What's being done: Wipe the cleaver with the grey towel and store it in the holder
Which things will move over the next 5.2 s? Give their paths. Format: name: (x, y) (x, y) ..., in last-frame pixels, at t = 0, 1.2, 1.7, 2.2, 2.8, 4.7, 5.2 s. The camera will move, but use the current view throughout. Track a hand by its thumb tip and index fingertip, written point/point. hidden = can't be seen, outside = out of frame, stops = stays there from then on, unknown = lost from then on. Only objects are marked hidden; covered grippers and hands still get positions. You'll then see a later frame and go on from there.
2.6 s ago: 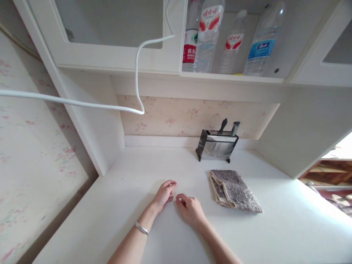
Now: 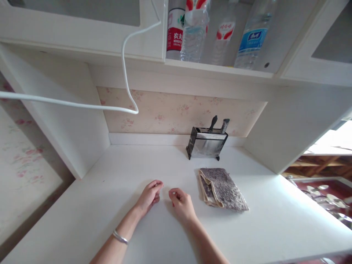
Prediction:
black and steel knife holder: (207, 144) (207, 144) (207, 144) (199, 143) (167, 143) (162, 142) (162, 142)
cleaver with dark handle: (223, 130) (223, 130) (223, 130) (215, 129) (179, 126) (177, 125) (177, 125)
honing steel with black handle: (213, 124) (213, 124) (213, 124) (204, 124) (168, 121) (163, 103) (165, 102)
left hand: (165, 183)/(162, 186) (164, 181)/(161, 185) (163, 182)/(162, 186) (164, 181)/(162, 185) (165, 182)/(164, 186) (164, 86)/(162, 86) (166, 83)/(166, 83)
right hand: (171, 193)/(168, 195) (221, 129)/(221, 129) unknown

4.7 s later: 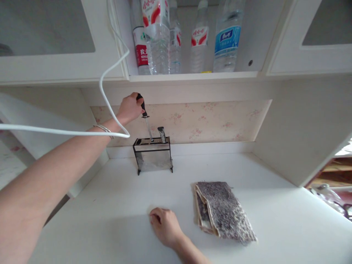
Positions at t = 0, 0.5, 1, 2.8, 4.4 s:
cleaver with dark handle: (163, 137) (163, 137) (163, 137) (156, 132) (109, 225)
honing steel with black handle: (146, 117) (146, 116) (136, 116) hidden (83, 237)
left hand: (142, 101)/(142, 101) (142, 98)/(143, 98) (127, 105)/(129, 98) unknown
right hand: (155, 217)/(149, 220) (155, 218)/(148, 221) (154, 219)/(148, 221) (151, 123)/(153, 120) outside

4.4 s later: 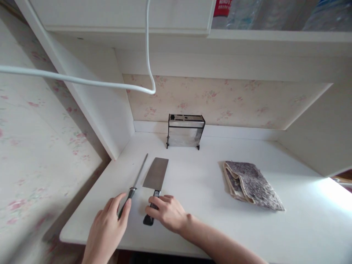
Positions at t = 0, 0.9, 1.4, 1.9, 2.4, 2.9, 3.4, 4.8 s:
black and steel knife holder: (185, 131) (185, 131) (173, 128) (152, 127) stops
cleaver with dark handle: (155, 183) (155, 182) (155, 182) (155, 182) (155, 182) (155, 182) (154, 184) (146, 178)
honing steel with black handle: (134, 188) (130, 191) (128, 192) stops
grey patterned towel: (251, 185) (251, 185) (251, 185) (245, 176) (194, 180) (190, 189) (182, 194) (177, 189)
left hand: (129, 202)/(125, 195) (178, 131)/(174, 124) (164, 127)/(161, 123) (143, 126)/(139, 123) (144, 133)/(138, 131) (156, 203)/(154, 192) (155, 207)/(146, 193) (149, 201)/(143, 206)
right hand: (150, 212)/(148, 211) (173, 221)/(164, 211) (217, 189)/(217, 181) (231, 179)/(226, 168) (214, 179)/(212, 173) (205, 202)/(201, 192) (194, 208)/(190, 198) (190, 201)/(187, 190)

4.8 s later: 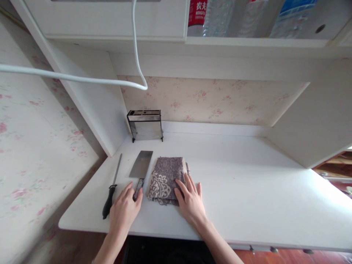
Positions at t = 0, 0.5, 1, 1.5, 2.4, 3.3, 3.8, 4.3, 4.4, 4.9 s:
black and steel knife holder: (146, 125) (146, 125) (146, 125) (146, 125) (146, 125) (146, 125) (146, 124) (148, 125) (153, 124) (182, 127)
left hand: (141, 191)/(136, 195) (162, 203)/(155, 216) (169, 203)/(162, 214) (169, 204)/(162, 215) (169, 204)/(161, 215) (138, 133)/(135, 134) (142, 125)/(137, 121) (138, 125)/(136, 123) (142, 125)/(140, 123) (168, 124)/(167, 122)
right hand: (178, 190)/(177, 181) (185, 199)/(183, 204) (180, 203)/(185, 214) (180, 203)/(184, 214) (180, 203)/(184, 214) (186, 192)/(191, 206) (185, 192)/(191, 207) (185, 193)/(191, 207) stops

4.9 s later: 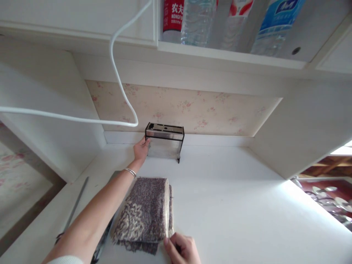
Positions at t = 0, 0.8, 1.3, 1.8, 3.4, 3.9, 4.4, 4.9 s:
black and steel knife holder: (164, 142) (172, 140) stops
cleaver with dark handle: (113, 183) (113, 183) (113, 183) (113, 183) (170, 242) (196, 220) outside (169, 221)
grey patterned towel: (146, 212) (146, 212) (146, 212) (139, 215) (188, 235) (186, 220) (240, 199) (172, 236)
left hand: (149, 139)/(148, 136) (163, 147)/(156, 143) (160, 152)/(153, 146) (84, 247)/(80, 240) outside/(177, 258) outside/(175, 256) outside (143, 244)/outside
right hand: (165, 239)/(173, 255) (161, 244)/(166, 260) (181, 223)/(178, 234) (161, 197)/(160, 205) (189, 244)/(183, 231) (186, 221)/(187, 201) (239, 197)/(236, 187) (175, 255)/(174, 225)

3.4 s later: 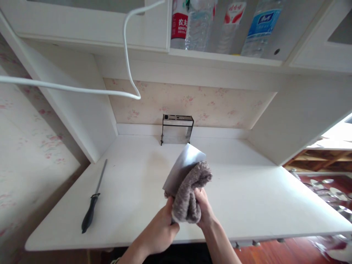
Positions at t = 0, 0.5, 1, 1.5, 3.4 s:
cleaver with dark handle: (180, 170) (196, 165) (184, 193) (179, 168) (199, 160)
grey patterned towel: (191, 192) (189, 185) (231, 170) (178, 194) (190, 180)
left hand: (175, 225)/(183, 205) (171, 224)/(181, 207) (168, 226)/(163, 226) (158, 198)/(158, 228) (170, 202)/(177, 195)
right hand: (191, 188)/(187, 185) (189, 179)/(190, 170) (229, 166)/(228, 161) (182, 194)/(180, 183) (192, 168)/(189, 167)

